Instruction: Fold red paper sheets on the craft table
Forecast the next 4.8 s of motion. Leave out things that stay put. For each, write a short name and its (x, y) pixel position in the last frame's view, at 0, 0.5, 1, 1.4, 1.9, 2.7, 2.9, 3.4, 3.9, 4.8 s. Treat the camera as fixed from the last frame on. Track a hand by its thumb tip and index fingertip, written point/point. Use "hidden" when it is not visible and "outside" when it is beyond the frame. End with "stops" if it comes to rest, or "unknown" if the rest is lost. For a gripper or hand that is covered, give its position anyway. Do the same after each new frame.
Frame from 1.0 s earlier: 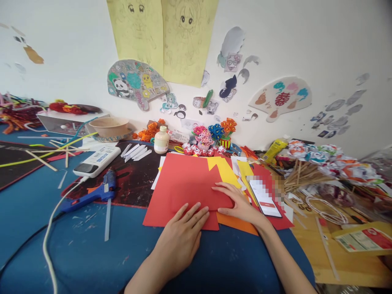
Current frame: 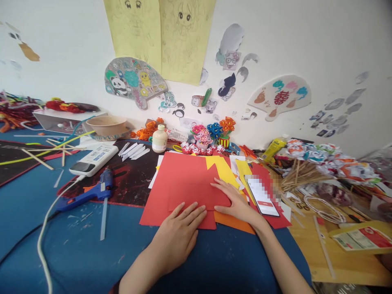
left hand: (197, 231)/(211, 213) (204, 232)/(218, 216) (205, 232)/(219, 214) (204, 230)/(218, 215) (206, 231)/(219, 214) (216, 226)/(225, 209) (222, 221)/(228, 203) (223, 222)/(234, 206) (225, 222)/(236, 204) (226, 222)/(241, 211)

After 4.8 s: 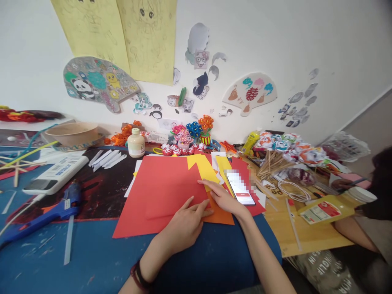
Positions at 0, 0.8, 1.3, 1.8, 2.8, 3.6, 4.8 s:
left hand: (202, 220)/(216, 207) (201, 188)/(197, 182) (202, 189)/(198, 186) (202, 190)/(198, 186) (202, 189)/(198, 186) (202, 190)/(199, 186) (202, 193)/(200, 186)
right hand: (212, 193)/(201, 182) (210, 193)/(201, 180) (204, 201)/(201, 180) (203, 205)/(201, 180) (207, 198)/(201, 181) (204, 202)/(202, 181) (204, 204)/(202, 181)

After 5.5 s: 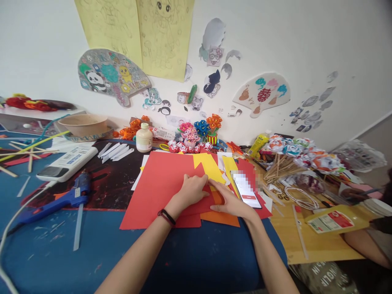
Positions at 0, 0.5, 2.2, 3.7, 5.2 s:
left hand: (207, 193)/(206, 185) (208, 193)/(205, 185) (206, 192)/(205, 186) (182, 189)/(179, 189) (179, 186)/(178, 188)
right hand: (211, 207)/(209, 179) (213, 202)/(209, 182) (203, 211)/(204, 178) (195, 212)/(199, 179) (167, 215)/(178, 176)

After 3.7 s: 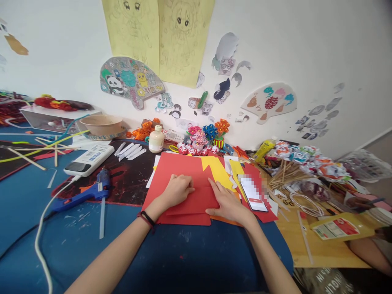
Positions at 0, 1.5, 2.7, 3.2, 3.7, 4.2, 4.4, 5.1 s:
folded red paper sheet: (194, 196) (193, 195) (190, 194) (180, 190) stops
left hand: (193, 188)/(191, 188) (190, 186)/(190, 187) (189, 191)/(189, 189) (175, 182)/(177, 181) (187, 212)/(179, 214) (186, 209)/(179, 216) (182, 210)/(176, 214) (157, 207)/(151, 209)
right hand: (206, 211)/(210, 180) (180, 212)/(191, 176) (192, 210)/(201, 183) (208, 214)/(199, 204) (211, 209)/(200, 202) (200, 216)/(188, 202) stops

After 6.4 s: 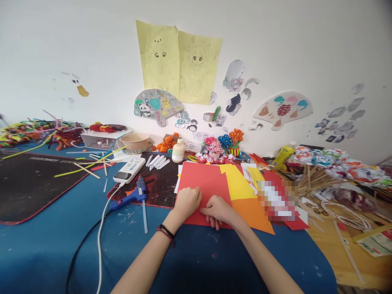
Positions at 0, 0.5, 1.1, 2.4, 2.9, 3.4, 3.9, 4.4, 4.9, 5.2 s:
folded red paper sheet: (205, 194) (204, 194) (204, 195) (204, 194) (204, 194) (204, 194) (204, 193) (205, 194) (204, 202) (206, 196)
left hand: (199, 192)/(196, 195) (200, 192)/(196, 196) (200, 192)/(196, 196) (200, 192)/(196, 196) (201, 192)/(196, 196) (201, 192)/(197, 196) (201, 192)/(197, 196) (208, 200)/(207, 193) (212, 205)/(205, 203) (215, 185)/(205, 187)
right hand: (200, 211)/(208, 222) (202, 211)/(211, 221) (211, 212)/(223, 223) (223, 215)/(237, 226) (229, 216)/(244, 227) (237, 215)/(250, 230) (227, 215)/(238, 231) (238, 207)/(238, 215) (239, 206)/(226, 190) (232, 203)/(228, 189)

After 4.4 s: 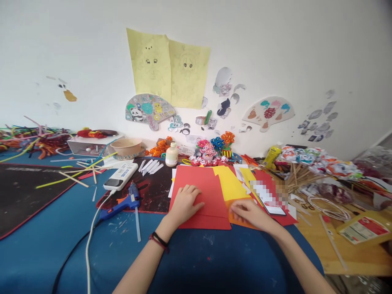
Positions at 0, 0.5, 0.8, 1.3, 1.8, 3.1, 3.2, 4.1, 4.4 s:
folded red paper sheet: (199, 197) (198, 205) (200, 198) (210, 198) (202, 207) (211, 214) (209, 215) (201, 210) (209, 208)
left hand: (203, 203)/(201, 196) (206, 208)/(199, 206) (208, 187)/(198, 189) (201, 177)/(197, 179) unknown
right hand: (231, 208)/(232, 215) (232, 207)/(220, 192) (225, 205)/(221, 191) (243, 187)/(228, 181) (231, 204)/(228, 192) (215, 210)/(209, 197) (212, 212)/(204, 197) (218, 205)/(209, 193) (214, 195)/(210, 197)

